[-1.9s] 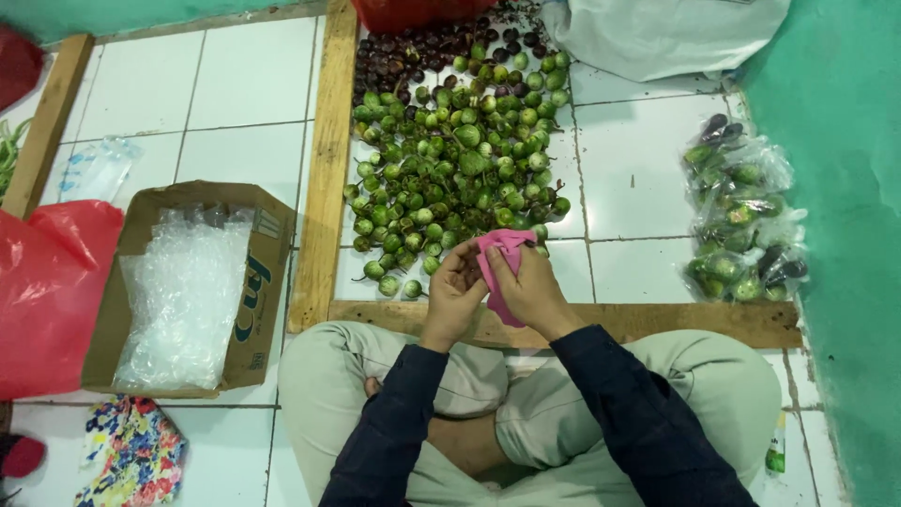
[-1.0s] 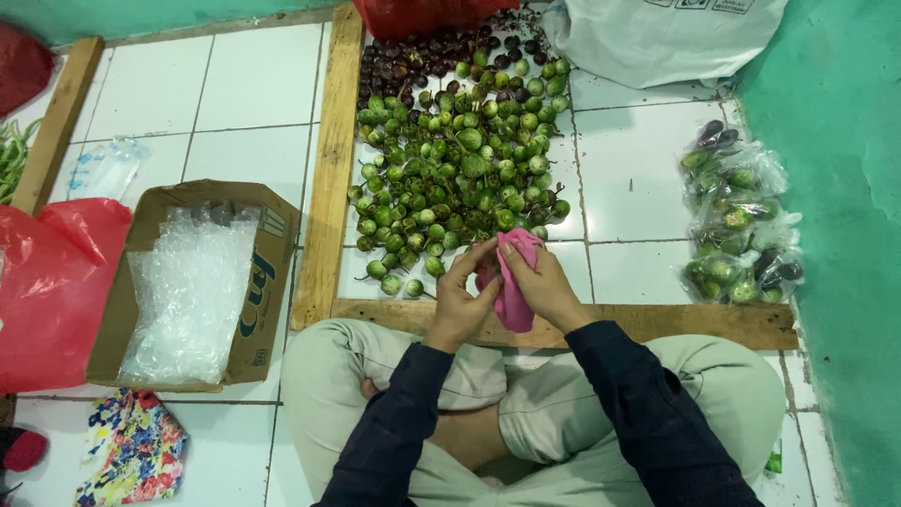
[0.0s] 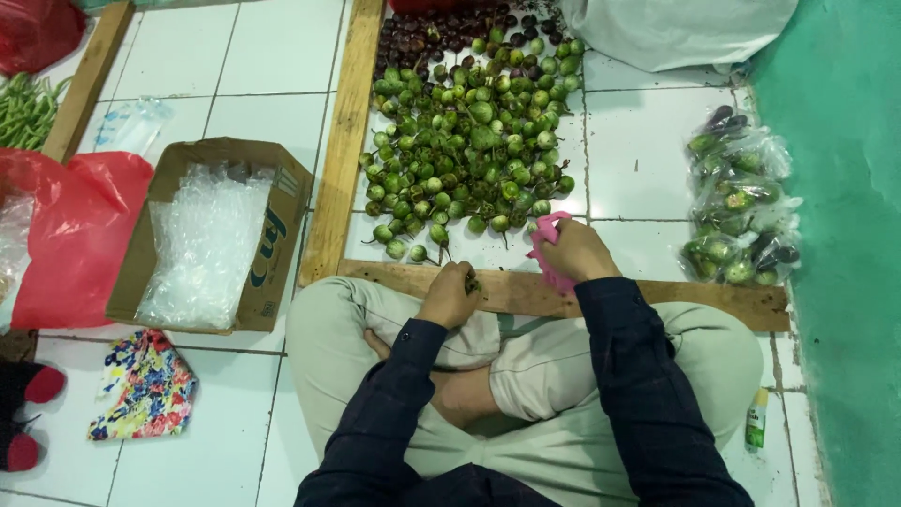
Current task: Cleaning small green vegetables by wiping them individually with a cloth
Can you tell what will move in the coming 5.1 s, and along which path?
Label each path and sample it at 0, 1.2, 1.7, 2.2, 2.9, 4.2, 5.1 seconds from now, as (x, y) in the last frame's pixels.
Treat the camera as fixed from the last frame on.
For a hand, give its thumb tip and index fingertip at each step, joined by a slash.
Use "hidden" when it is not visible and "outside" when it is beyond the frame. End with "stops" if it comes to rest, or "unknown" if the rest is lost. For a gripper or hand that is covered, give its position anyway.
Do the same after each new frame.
pink cloth: (549, 245) (544, 184) (510, 178) (513, 195) (521, 209) (503, 199) (524, 208)
small green eggplant: (417, 253) hidden (483, 208) (491, 217) (500, 213) hidden (503, 211)
left hand: (475, 293)/(471, 279) (452, 233)/(431, 233) (492, 220)/(480, 199) (501, 225)/(485, 193) (499, 225)/(495, 200) (499, 227)/(493, 204) (498, 214)/(500, 195)
right hand: (538, 254)/(545, 255) (544, 174)/(552, 185) (524, 155)/(504, 167) (495, 192)/(500, 202) (509, 192)/(521, 198) (495, 197)/(506, 205) (524, 182)/(519, 212)

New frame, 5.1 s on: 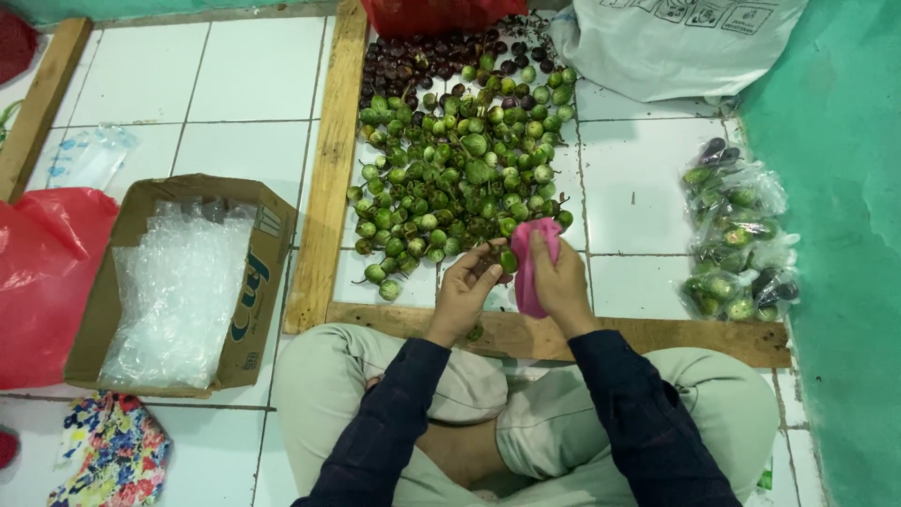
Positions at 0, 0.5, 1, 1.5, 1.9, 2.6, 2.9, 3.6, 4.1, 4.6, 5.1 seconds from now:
pink cloth: (532, 261) (532, 251) (514, 257) (528, 277) (509, 261) (517, 266) (529, 262) (528, 252) (516, 254) (532, 249) (518, 260)
small green eggplant: (508, 261) (512, 280) (507, 268) (501, 257) (500, 256) (498, 255) (497, 254) (492, 253) hidden hidden hidden
left hand: (503, 265)/(504, 243) (517, 287)/(521, 267) (497, 269)/(500, 249) (491, 262)/(496, 237) (493, 266)/(491, 245) (495, 266)/(493, 245) (488, 258)/(495, 236) (485, 257)/(485, 232) (502, 271)/(500, 257) (510, 278)/(516, 263) (503, 271)/(498, 243)
right hand: (532, 234)/(526, 264) (511, 248)/(518, 241) (498, 252)/(506, 253) (518, 248)/(521, 269) (494, 256)/(505, 256) (510, 245)/(510, 263) (531, 235)/(538, 240) (514, 252)/(519, 252) (505, 253)/(516, 257) (515, 245)/(525, 248) (503, 251)/(509, 259)

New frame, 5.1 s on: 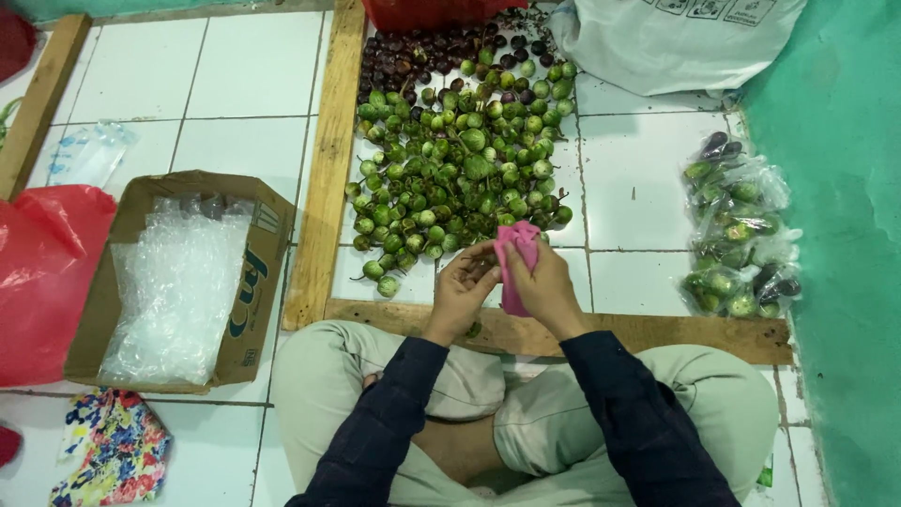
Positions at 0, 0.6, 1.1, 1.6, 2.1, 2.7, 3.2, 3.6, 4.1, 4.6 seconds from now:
pink cloth: (515, 259) (503, 261) (513, 251) (513, 258) (516, 253) (536, 246) (510, 255) (508, 262) (542, 250) (571, 247)
small green eggplant: hidden hidden hidden hidden hidden (503, 263) (482, 253) (470, 283) (448, 338) (450, 335)
left hand: (500, 270)/(495, 242) (474, 257)/(479, 246) (487, 261)/(485, 226) (491, 266)/(491, 240) (496, 268)/(495, 242) (498, 268)/(504, 246) (469, 257)/(476, 256) (467, 270)/(467, 268) (448, 330)/(439, 328) (446, 327)/(433, 332)
right hand: (499, 251)/(506, 258) (489, 258)/(499, 257) (498, 245)/(503, 236) (503, 244)/(507, 250) (498, 243)/(509, 247) (534, 229)/(522, 238) (480, 261)/(494, 244) (496, 279)/(510, 268) (522, 262)/(536, 256) (554, 252)/(567, 249)

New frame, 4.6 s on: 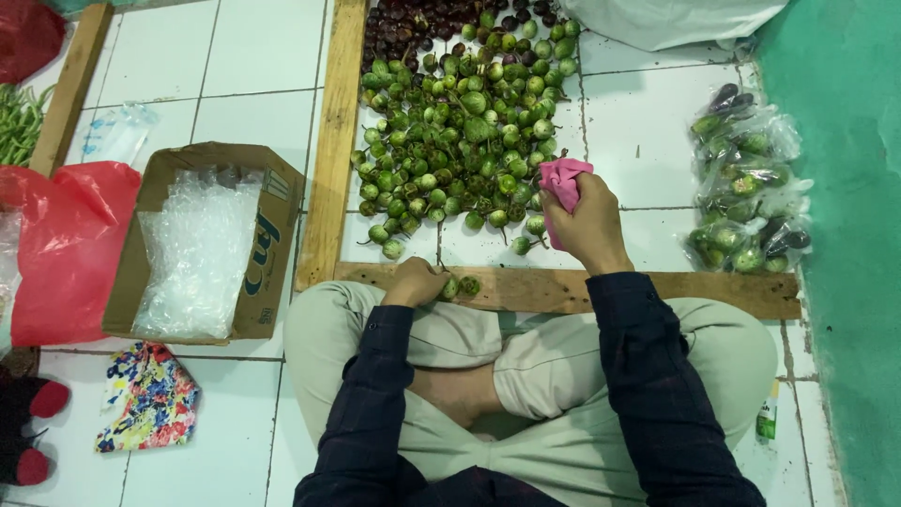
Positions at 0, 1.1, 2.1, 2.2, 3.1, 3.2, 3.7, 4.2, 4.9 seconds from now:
pink cloth: (562, 190) (562, 192) (498, 218) (501, 222) (512, 202) (502, 205) (514, 207) (507, 227) (519, 215)
small green eggplant: (521, 245) (521, 245) hidden hidden hidden hidden hidden hidden (491, 213)
left hand: (445, 279)/(435, 286) (508, 257)/(506, 240) (491, 228)/(486, 209) (493, 233)/(486, 211) (480, 218)/(483, 218) (484, 227)/(483, 233) (487, 228)/(486, 203) (492, 235)/(487, 208) (492, 228)/(486, 202)
right hand: (544, 195)/(558, 193) (551, 180)/(567, 178) (484, 212)/(494, 205) (484, 213)/(494, 209) (495, 194)/(504, 190) (476, 210)/(498, 192) (501, 188)/(508, 193) (493, 200)/(501, 213) (504, 187)/(519, 196)

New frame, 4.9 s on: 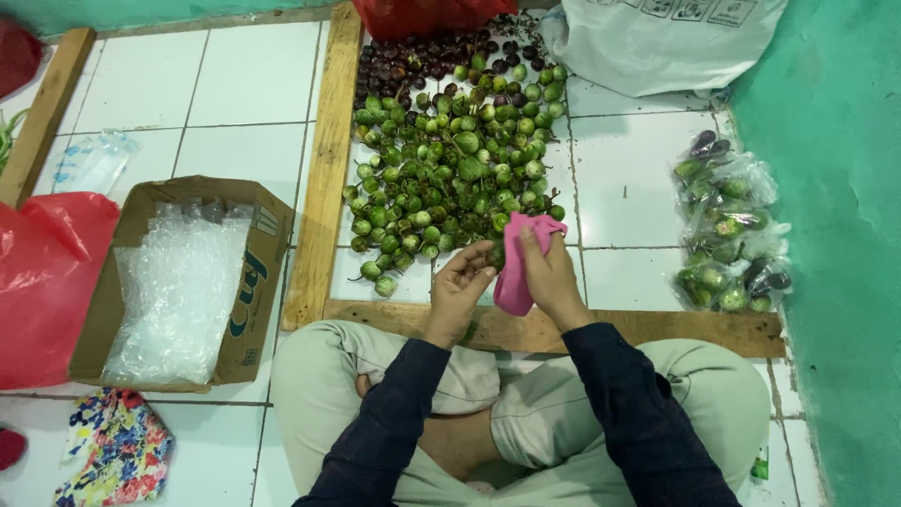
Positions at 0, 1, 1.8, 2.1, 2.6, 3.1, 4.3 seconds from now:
pink cloth: (524, 256) (514, 257) (518, 253) (486, 267) (514, 253) (524, 252) (511, 263)
left hand: (497, 269)/(490, 242) (502, 273)/(492, 248) (480, 258)/(485, 244) (462, 249)/(465, 250) (491, 262)/(485, 230) (496, 262)/(495, 232) (497, 272)/(493, 246)
right hand: (511, 230)/(522, 236) (503, 235)/(510, 252) (510, 240)/(517, 241) (476, 274)/(484, 277) (501, 245)/(506, 241) (519, 225)/(519, 241) (505, 238)/(492, 247)

